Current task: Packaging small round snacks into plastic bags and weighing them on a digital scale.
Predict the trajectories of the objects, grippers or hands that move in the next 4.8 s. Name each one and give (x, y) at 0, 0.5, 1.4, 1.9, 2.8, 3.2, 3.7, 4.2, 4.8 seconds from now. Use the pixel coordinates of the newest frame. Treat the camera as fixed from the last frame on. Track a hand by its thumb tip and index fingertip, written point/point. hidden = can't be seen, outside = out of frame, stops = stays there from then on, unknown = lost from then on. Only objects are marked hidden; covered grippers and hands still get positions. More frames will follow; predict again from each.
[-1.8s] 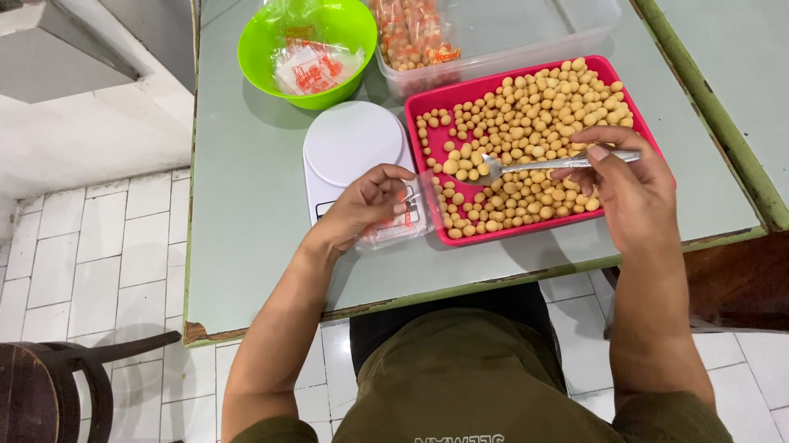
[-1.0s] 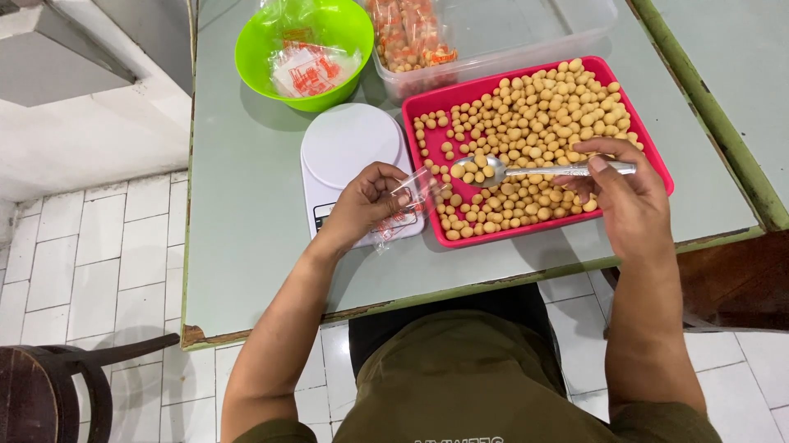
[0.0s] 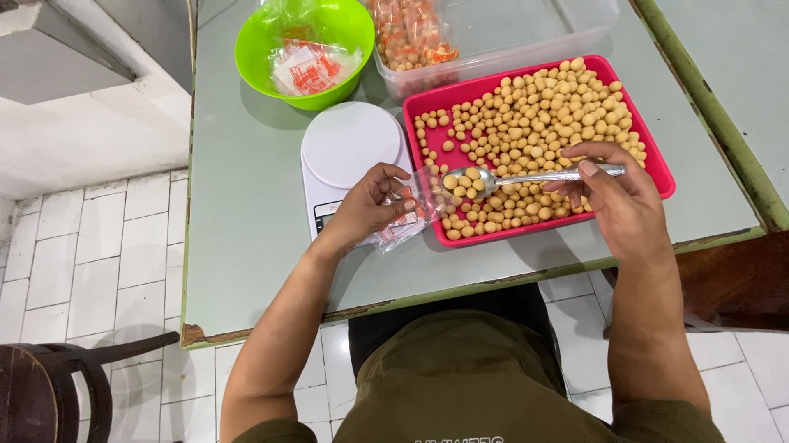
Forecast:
metal spoon: (530, 178) (526, 179) (520, 178) (514, 171) (474, 193) (464, 181) stops
small clear plastic bag with orange print: (408, 209) (405, 206) (405, 211) (403, 200) (406, 196) (401, 194) (408, 197) (413, 207) (410, 214)
left hand: (412, 204)/(408, 181) (411, 206)/(409, 185) (415, 208)/(410, 187) (410, 200)/(407, 183) (415, 204)/(407, 175) (409, 205)/(397, 176) (414, 208)/(403, 182) (413, 200)/(413, 199) (415, 204)/(405, 204)
right hand: (587, 168)/(575, 158) (580, 168)/(569, 158) (572, 165)/(560, 157) (557, 157)/(547, 150) (507, 221)/(499, 194) (427, 211)/(437, 186) (423, 201)/(427, 189) (437, 182)/(443, 178) (435, 191)/(437, 175)

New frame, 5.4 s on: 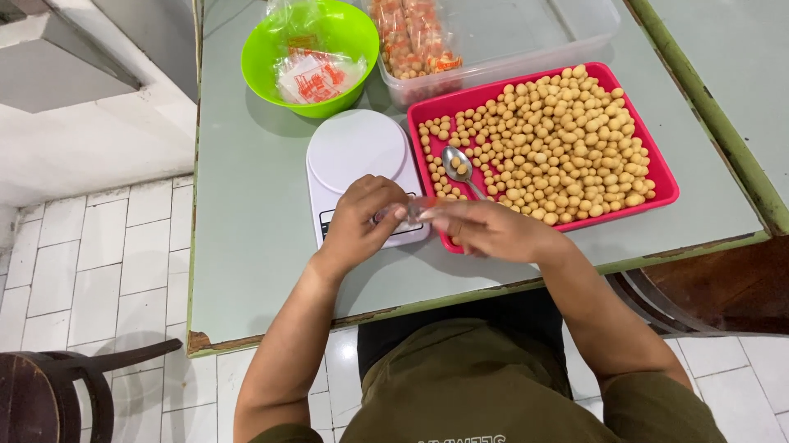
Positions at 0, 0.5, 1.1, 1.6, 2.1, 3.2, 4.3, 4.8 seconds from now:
metal spoon: (470, 183) (470, 183) (470, 183) (470, 183) (470, 183) (485, 190) (516, 212) (545, 177)
small clear plastic bag with orange print: (411, 213) (422, 243) (418, 243) (420, 242) (416, 234) (391, 210) (411, 205) (415, 209)
left hand: (409, 204)/(412, 206) (429, 270)/(444, 220) (435, 275)/(441, 233) (430, 276)/(439, 229) (424, 266)/(427, 222) (400, 250)/(400, 194) (421, 232)/(414, 182) (425, 234)/(420, 188)
right hand: (430, 219)/(409, 218) (427, 257)/(406, 259) (434, 252)/(415, 262) (436, 264)/(412, 276) (506, 254)/(478, 237) (496, 219)/(514, 209) (560, 206)/(553, 241) (600, 158)/(588, 178)

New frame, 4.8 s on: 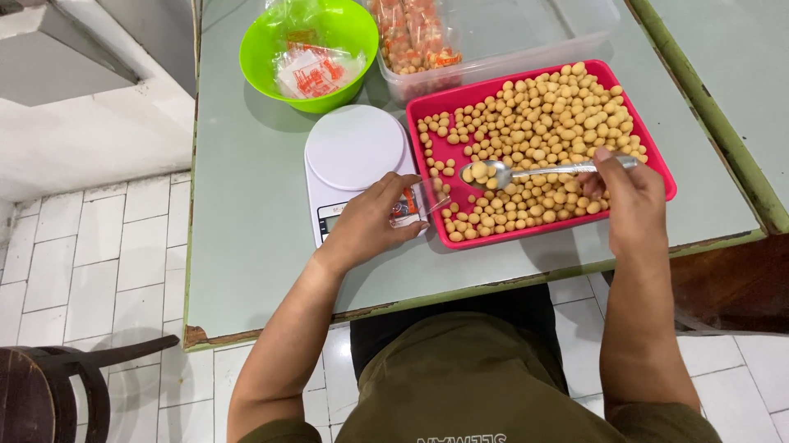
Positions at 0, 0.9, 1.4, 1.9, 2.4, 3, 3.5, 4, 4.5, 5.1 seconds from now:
metal spoon: (545, 171) (458, 177) (426, 179) (437, 182) (451, 180) (437, 194) (479, 164) (493, 137) (508, 175) (521, 195)
small clear plastic bag with orange print: (414, 203) (415, 220) (381, 208) (400, 206) (411, 223) (400, 207) (396, 195) (373, 182) (378, 182) (386, 184)
left hand: (424, 228)/(419, 182) (407, 226)/(427, 207) (358, 165)/(410, 189) (371, 190)/(421, 182) (397, 217)/(440, 210) (362, 179)/(429, 194) (360, 169)/(422, 187) (334, 158)/(406, 171) (339, 163)/(407, 174) (356, 164)/(413, 178)
right hand: (600, 152)/(588, 172) (477, 148)/(465, 162) (452, 156)/(429, 158) (444, 167)/(419, 168) (452, 163)/(424, 160) (458, 183)/(430, 185) (529, 165)/(513, 159) (524, 128)/(524, 126) (535, 157)/(533, 158) (555, 179)/(555, 180)

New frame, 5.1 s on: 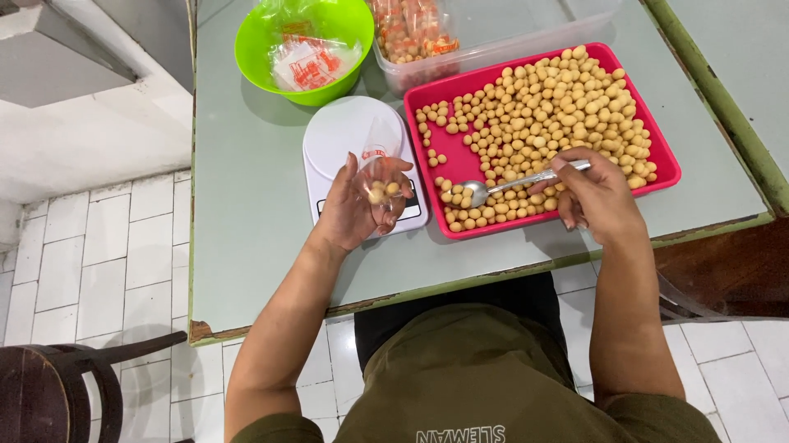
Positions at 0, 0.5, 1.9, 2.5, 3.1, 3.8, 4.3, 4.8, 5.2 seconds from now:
metal spoon: (520, 182) (563, 135) (457, 128) (482, 191) (504, 192) (528, 190) (540, 127) (465, 145) (427, 155)
small clear plastic bag with orange print: (382, 175) (409, 185) (370, 170) (368, 168) (373, 168) (391, 178) (407, 185) (409, 180) (387, 176)
left hand: (352, 155)/(409, 168) (389, 168)/(427, 185) (337, 151)/(398, 158) (335, 151)/(395, 156) (338, 151)/(399, 154) (366, 155)/(410, 166) (391, 166)/(421, 185) (391, 163)/(424, 190) (368, 157)/(412, 171)
right hand: (554, 165)/(555, 166) (622, 108)/(617, 113) (504, 129)/(491, 126) (545, 190)/(527, 185) (548, 186)/(536, 186) (579, 173)/(567, 175) (611, 95)/(600, 95) (502, 109)/(488, 116) (493, 164)/(459, 155)

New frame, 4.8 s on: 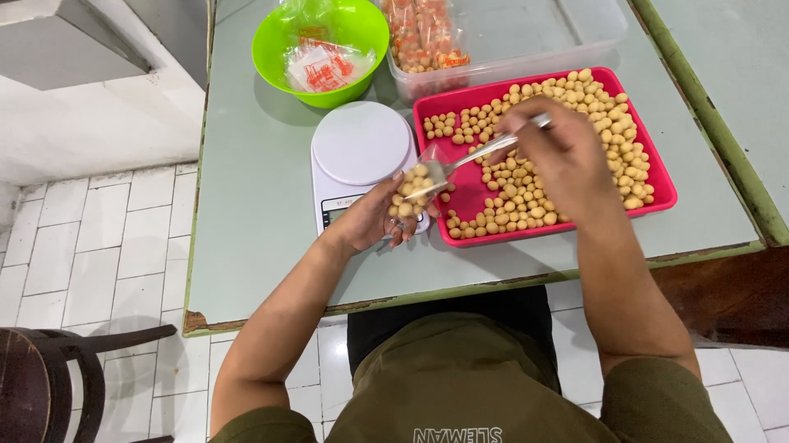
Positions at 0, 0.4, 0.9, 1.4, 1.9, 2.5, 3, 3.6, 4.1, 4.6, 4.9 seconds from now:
metal spoon: (476, 155) (444, 161) (483, 175) (464, 211) stops
small clear plastic bag with orange print: (415, 187) (394, 182) (383, 171) (380, 170) (392, 172) (372, 152) (375, 160) (367, 157) (376, 131) (379, 136) (378, 138)
left hand: (399, 169)/(429, 198) (377, 162)/(419, 179) (359, 157)/(409, 163) (355, 155)/(407, 160) (373, 168)/(406, 153) (391, 174)/(352, 132) (385, 164)/(379, 152) (372, 155)/(364, 165) (372, 154)/(365, 131) (376, 158)/(362, 135) (377, 158)/(366, 143)
right hand: (512, 124)/(498, 131) (501, 175)/(470, 165) (510, 210)/(498, 191) (475, 264)/(466, 238) (434, 200)/(434, 169) (379, 139)/(376, 123) (390, 149)/(377, 108) (374, 185)/(370, 158) (383, 150)/(380, 137) (379, 167)/(372, 140) (378, 166)/(374, 142)

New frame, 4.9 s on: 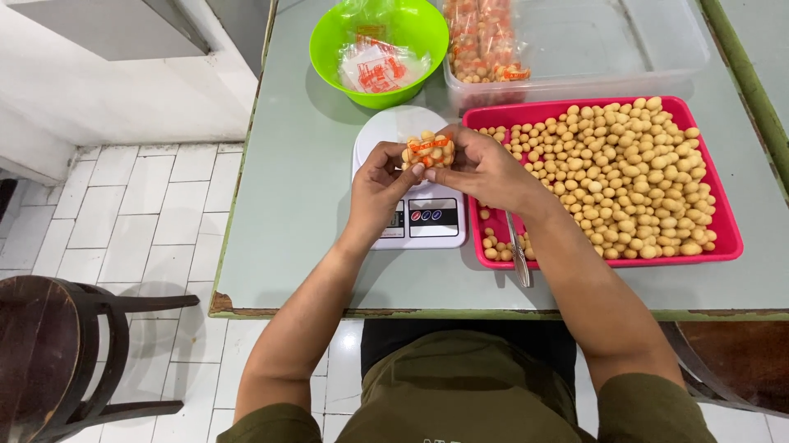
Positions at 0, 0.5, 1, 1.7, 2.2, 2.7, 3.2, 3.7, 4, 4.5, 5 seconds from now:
metal spoon: (514, 240) (514, 240) (514, 240) (514, 240) (514, 240) (514, 240) (514, 240) (535, 189) (529, 182) (573, 242) (592, 233)
small clear plastic bag with orange print: (428, 148) (435, 141) (431, 168) (427, 174) (422, 165) (430, 183) (445, 199) stops
left hand: (423, 167)/(414, 150) (418, 165)/(410, 137) (417, 163)/(416, 160) (418, 163)/(416, 162) (426, 177)/(408, 141) (449, 199)/(447, 166) (463, 218)/(462, 178) (463, 216)/(461, 174) (460, 215)/(457, 176) (461, 212)/(457, 187) (462, 213)/(459, 191)
right hand: (425, 176)/(424, 152) (432, 164)/(428, 136) (427, 182)/(416, 155) (433, 158)/(425, 163) (432, 157)/(424, 147) (494, 149)/(482, 104) (518, 299)/(501, 254) (555, 232)/(535, 203) (558, 210)/(544, 194) (611, 245)/(584, 243) (637, 226)/(609, 228)

